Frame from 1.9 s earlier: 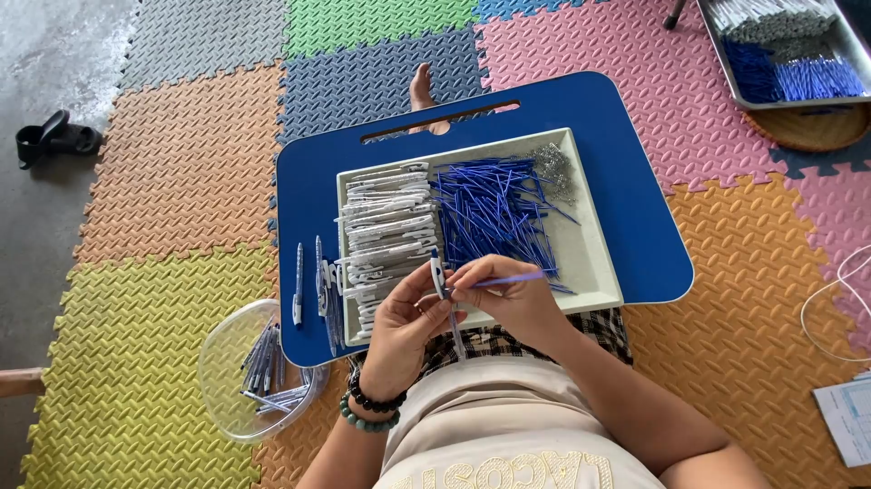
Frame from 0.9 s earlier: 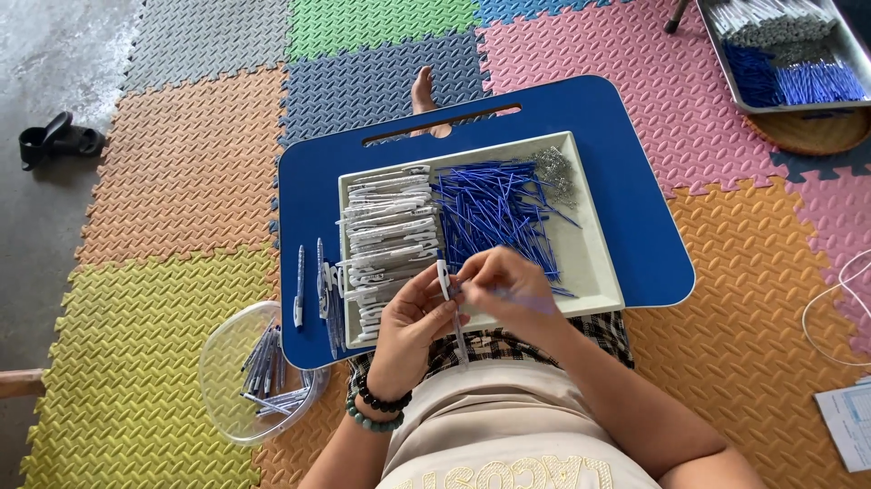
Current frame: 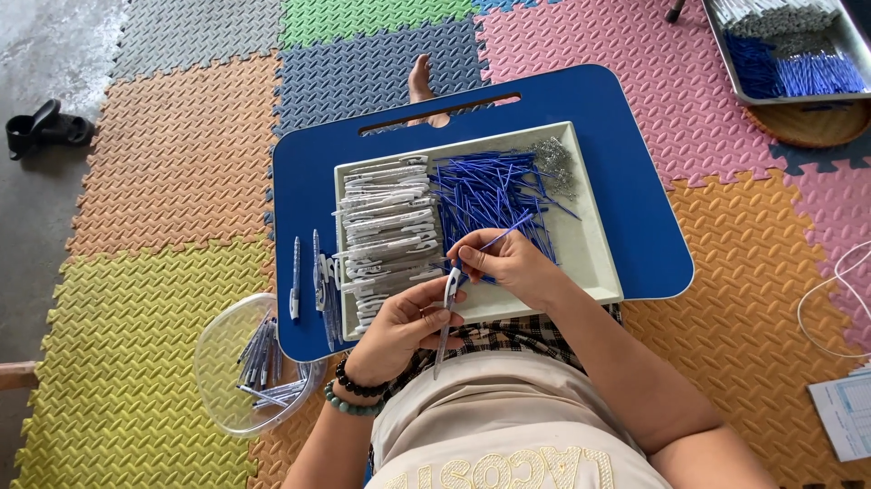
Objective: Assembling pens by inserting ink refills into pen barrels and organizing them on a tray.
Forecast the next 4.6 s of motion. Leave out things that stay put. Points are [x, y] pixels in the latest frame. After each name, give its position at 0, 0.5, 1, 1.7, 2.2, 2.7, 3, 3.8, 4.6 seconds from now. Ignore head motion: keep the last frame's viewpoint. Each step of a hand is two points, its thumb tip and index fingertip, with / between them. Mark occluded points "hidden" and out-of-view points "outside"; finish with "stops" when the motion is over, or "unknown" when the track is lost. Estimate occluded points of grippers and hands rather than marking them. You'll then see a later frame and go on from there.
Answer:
white and clear pen barrel: [446, 319] [433, 324] [430, 316] [405, 319] [393, 320] [388, 236] hidden hidden hidden
white and clear pen barrel: [295, 278] [295, 278] [295, 278] [295, 278] [295, 278] [295, 278] [295, 278] [295, 278] [270, 273]
blue ink refill: [498, 238] [503, 217] [487, 235] [465, 261] [466, 269] [592, 158] [585, 159] [432, 243] [592, 210]
left hand: [447, 314]/[453, 279] [434, 318]/[435, 270] [432, 287]/[442, 269] [422, 288]/[431, 285] [410, 288]/[419, 282] [394, 233]/[395, 229] [351, 231]/[358, 211] [341, 236]/[328, 204] [274, 286]/[271, 292]
right hand: [459, 249]/[456, 255] [481, 234]/[477, 208] [462, 250]/[443, 268] [474, 249]/[459, 255] [472, 255]/[462, 264] [587, 156]/[575, 167] [577, 160]/[567, 174] [429, 225]/[423, 241] [594, 198]/[582, 216]

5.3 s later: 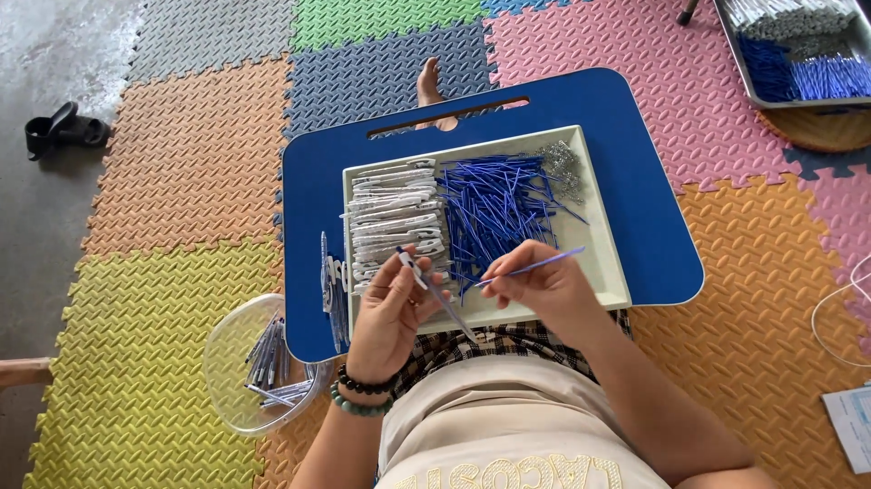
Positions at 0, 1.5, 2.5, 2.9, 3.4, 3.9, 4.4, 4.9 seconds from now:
white and clear pen barrel: [435, 293] [459, 305] [453, 345] [419, 349] [442, 339] [417, 342] [428, 277] [445, 299]
blue ink refill: [533, 266] [521, 288] [548, 224] [542, 208] [503, 237] [467, 263] [495, 254] [507, 250]
left hand: [405, 270]/[410, 246] [442, 281]/[445, 258] [455, 316]/[466, 289] [422, 315]/[432, 290] [441, 295]/[450, 277] [434, 295]/[435, 287] [423, 285]/[427, 265] [439, 301]/[441, 274]
right hand: [493, 281]/[499, 273] [481, 294]/[491, 288] [515, 212]/[508, 217] [503, 203]/[507, 195] [462, 251]/[454, 248] [457, 273]/[456, 279] [475, 259]/[470, 256] [482, 253]/[475, 247]

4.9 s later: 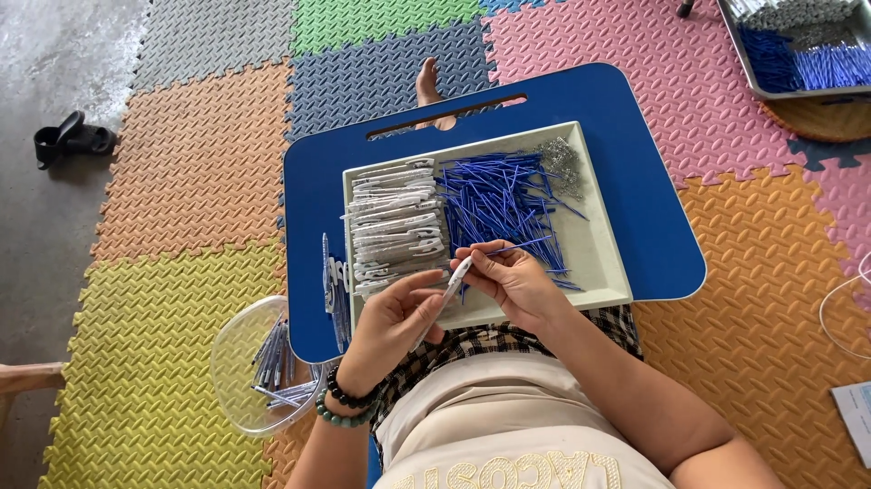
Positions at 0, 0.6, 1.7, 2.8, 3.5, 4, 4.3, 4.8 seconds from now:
white and clear pen barrel: [444, 299] [427, 281] [388, 237] hidden hidden hidden hidden hidden
white and clear pen barrel: [327, 272] [327, 272] hidden [328, 273] [291, 234] [318, 186] [326, 180] [375, 244]
blue ink refill: [506, 249] [504, 258] [608, 175] [568, 229] [559, 206] [441, 208] [428, 216] [554, 195]
left hand: [437, 301]/[440, 274] [386, 275]/[410, 281] [354, 239]/[360, 238] [339, 278]/[323, 276] [279, 273]/[286, 253] [325, 209]/[339, 217] [331, 205]/[346, 214] [367, 253]/[356, 243]
right hand: [481, 252]/[474, 246] [482, 256]/[475, 251] [580, 182]/[585, 182] [580, 191]/[562, 218] [562, 199]/[545, 209] [439, 198]/[422, 213] [424, 207]/[412, 195] [568, 173]/[555, 183]

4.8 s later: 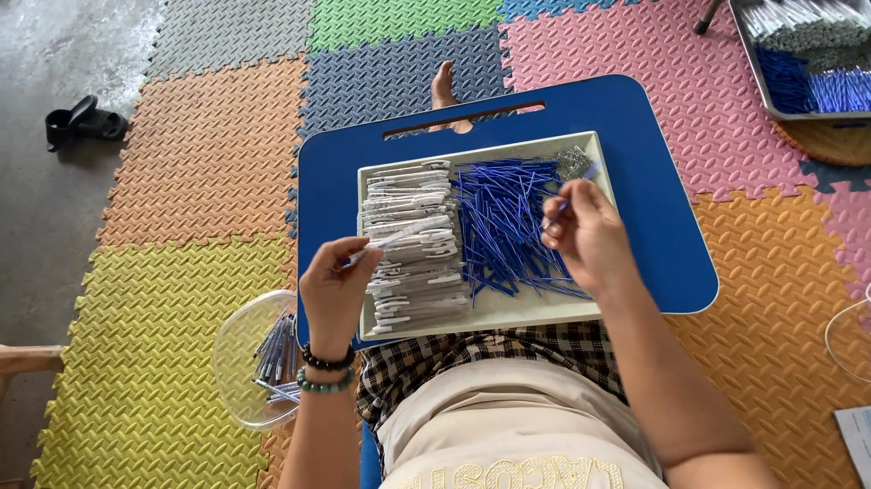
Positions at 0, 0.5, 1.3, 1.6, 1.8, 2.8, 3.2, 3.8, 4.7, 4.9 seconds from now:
white and clear pen barrel: [388, 243] [451, 296] [470, 312] [471, 313] [471, 313] [469, 348] [463, 331] [428, 327] [382, 224] [392, 209]
blue ink refill: [568, 201] [535, 254] [530, 283] [519, 299] [519, 305] [566, 228] [539, 239] [527, 266] [626, 206] [633, 184]
blue ink refill: hidden hidden hidden hidden hidden hidden hidden [485, 278] [615, 201] [628, 174]
left hand: [379, 252]/[368, 241] [427, 272]/[439, 250] [466, 306]/[463, 264] [468, 308]/[462, 264] [467, 308]/[460, 265] [471, 341]/[485, 306] [461, 315]/[471, 284] [440, 302]/[452, 295] [377, 229]/[368, 224] [386, 227]/[374, 224]
right hand: [583, 180]/[569, 190] [504, 264]/[504, 259] [476, 297]/[482, 291] [474, 302]/[483, 296] [473, 304]/[483, 299] [531, 221]/[523, 227] [498, 245]/[505, 257] [512, 244]/[489, 262] [600, 197]/[594, 204] [607, 171]/[613, 180]

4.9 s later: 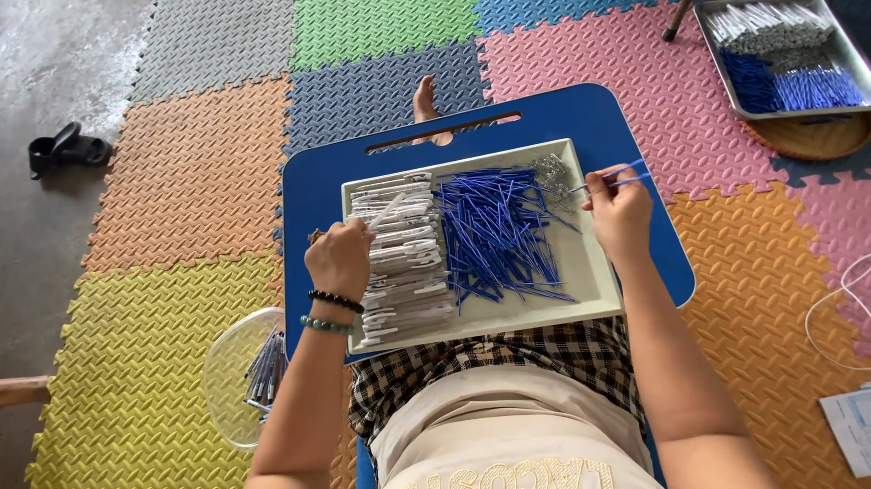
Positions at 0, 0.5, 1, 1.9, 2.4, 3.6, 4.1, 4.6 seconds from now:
white and clear pen barrel: hidden hidden hidden [313, 324] [428, 303] [452, 311] [465, 335] [451, 341]
blue ink refill: [610, 185] [608, 181] [566, 206] [552, 232] [509, 275] [496, 327] [501, 250] [507, 238]
left hand: [372, 235]/[360, 233] [367, 231]/[370, 230] [306, 268]/[301, 264] [306, 301]/[300, 293] [426, 314]/[419, 262] [457, 317]/[442, 268] [466, 341]/[466, 291] [453, 343]/[455, 300]
right hand: [585, 173]/[590, 182] [596, 166]/[593, 177] [535, 213]/[538, 213] [524, 250]/[534, 247] [474, 289]/[479, 278] [455, 303]/[466, 310] [468, 265]/[470, 277] [493, 246]/[496, 250]

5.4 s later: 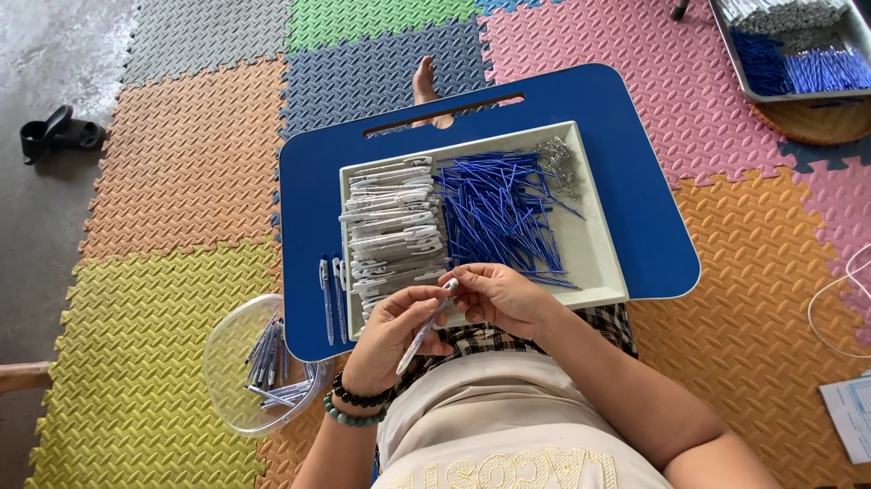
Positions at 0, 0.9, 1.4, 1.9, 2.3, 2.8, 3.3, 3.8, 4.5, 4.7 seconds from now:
white and clear pen barrel: [427, 327] [392, 320] [396, 261] hidden hidden hidden hidden hidden hidden hidden
white and clear pen barrel: [327, 299] [327, 299] [320, 300] [316, 301] [312, 301] [314, 281] [344, 294] [464, 291] [500, 293] [496, 294]
blue ink refill: hidden [464, 269] [603, 179] [602, 170] [627, 166] [624, 179] [632, 193] stops
left hand: [431, 301]/[441, 292] [399, 292]/[413, 295] [379, 263]/[373, 258] [364, 258]/[354, 252] [323, 288]/[317, 286] [311, 282]/[314, 269] [351, 281]/[357, 271] [466, 297]/[473, 278] [498, 290]/[508, 276] [495, 291]/[505, 278]
right hand: [460, 268]/[446, 279] [479, 251]/[462, 258] [594, 174]/[591, 176] [592, 165]/[589, 173] [623, 160]/[607, 166] [628, 172]/[612, 177] [633, 185]/[619, 191] stops

